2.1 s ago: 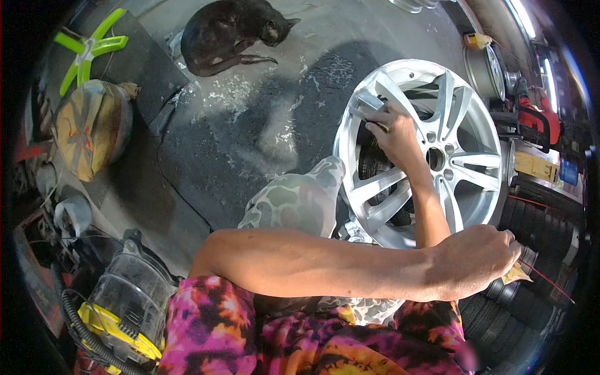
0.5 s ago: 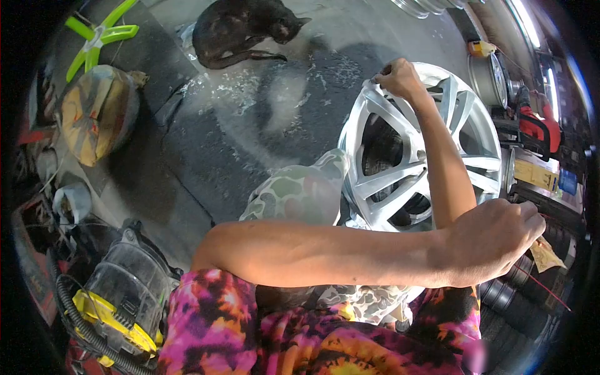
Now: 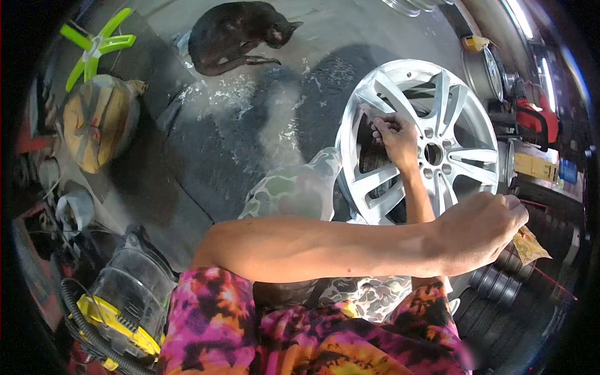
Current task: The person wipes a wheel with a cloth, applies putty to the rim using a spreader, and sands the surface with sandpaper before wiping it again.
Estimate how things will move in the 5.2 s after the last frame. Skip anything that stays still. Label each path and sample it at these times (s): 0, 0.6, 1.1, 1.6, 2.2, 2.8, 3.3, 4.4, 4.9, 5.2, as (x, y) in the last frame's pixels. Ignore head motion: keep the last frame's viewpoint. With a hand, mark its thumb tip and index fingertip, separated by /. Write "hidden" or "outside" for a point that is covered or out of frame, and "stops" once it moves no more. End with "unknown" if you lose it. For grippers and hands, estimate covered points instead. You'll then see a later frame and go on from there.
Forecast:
putty spreader blade with yellow handle: (369, 119) (366, 109) (364, 109) (363, 108) (374, 106) (380, 88) (373, 101) (424, 258) (457, 297) (463, 317)
yellow putty mixing card: (530, 246) (523, 239) (522, 237) (522, 236) (519, 245) (523, 232) (523, 226) (508, 156) (484, 269) (478, 310)
left hand: (506, 235)/(510, 224) (500, 229)/(504, 220) (502, 228)/(503, 220) (500, 226)/(501, 219) (497, 234)/(501, 225) (501, 223)/(508, 212) (500, 206)/(512, 199) (495, 146)/(494, 138) (485, 259)/(483, 253) (481, 301)/(480, 296)
right hand: (371, 124)/(372, 125) (370, 110)/(370, 113) (368, 110)/(367, 111) (367, 112)/(366, 113) (378, 112)/(377, 113) (387, 90)/(391, 85) (384, 104)/(388, 95) (426, 267)/(421, 267) (453, 304)/(452, 303) (458, 323)/(460, 322)

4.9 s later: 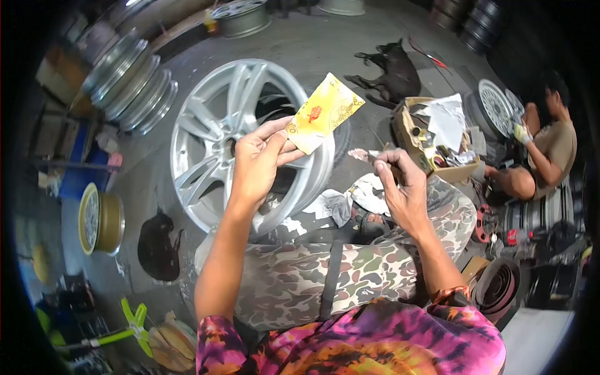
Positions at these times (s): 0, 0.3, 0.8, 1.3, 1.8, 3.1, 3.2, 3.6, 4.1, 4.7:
putty spreader blade with yellow handle: (370, 156) (423, 142) (490, 156) (498, 172) (480, 189) hidden hidden hidden hidden hidden
yellow putty mixing card: (323, 112) (395, 110) (422, 127) (459, 177) (451, 188) hidden hidden hidden hidden hidden
white wiping cloth: (328, 206) (328, 206) (328, 206) (328, 206) (328, 206) (328, 206) (330, 201) (327, 207) (341, 207) (383, 191)
left hand: (284, 129)/(295, 119) (376, 118)/(382, 111) (420, 130)/(421, 123) (471, 175)/(473, 174) (466, 184)/(466, 185) (372, 212)/(370, 218) (343, 207)/(339, 204) (314, 220)/(314, 212) (334, 212)/(331, 210) (372, 176)/(373, 180)
right hand: (380, 166)/(381, 164) (432, 151)/(434, 147) (479, 157)/(473, 155) (490, 177)/(485, 177) (472, 192)/(472, 191) unknown

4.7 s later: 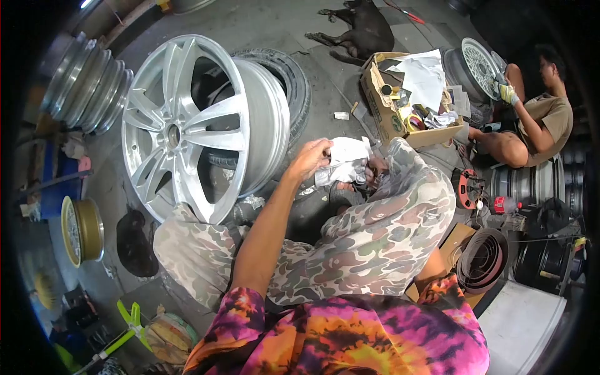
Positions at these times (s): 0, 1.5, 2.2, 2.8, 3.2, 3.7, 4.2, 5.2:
left hand: (330, 144)/(331, 148) (359, 171)/(358, 184) (342, 172)/(347, 180) (335, 176)/(333, 177) (354, 187)/(357, 185) (344, 139)/(358, 148) (330, 128)/(343, 142) (155, 177)/(167, 181)

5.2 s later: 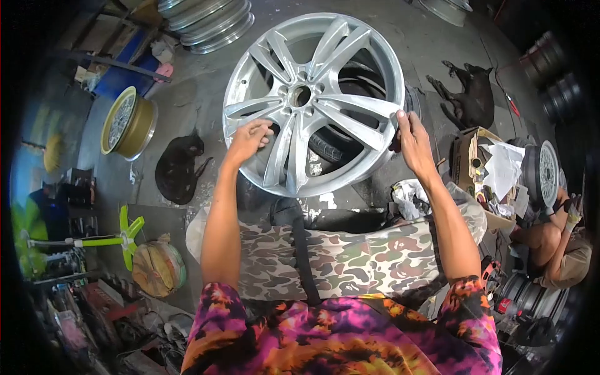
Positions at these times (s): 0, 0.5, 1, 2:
silver five-double-spoke alloy wheel: (311, 103) (312, 105) (323, 102) (374, 119)
left hand: (265, 119)/(270, 130) (273, 137)/(288, 142) (301, 130)/(324, 138) (335, 137)/(337, 126)
right hand: (400, 113)/(403, 131) (399, 120)/(383, 138) (431, 78)/(411, 89) (431, 258)/(431, 259)

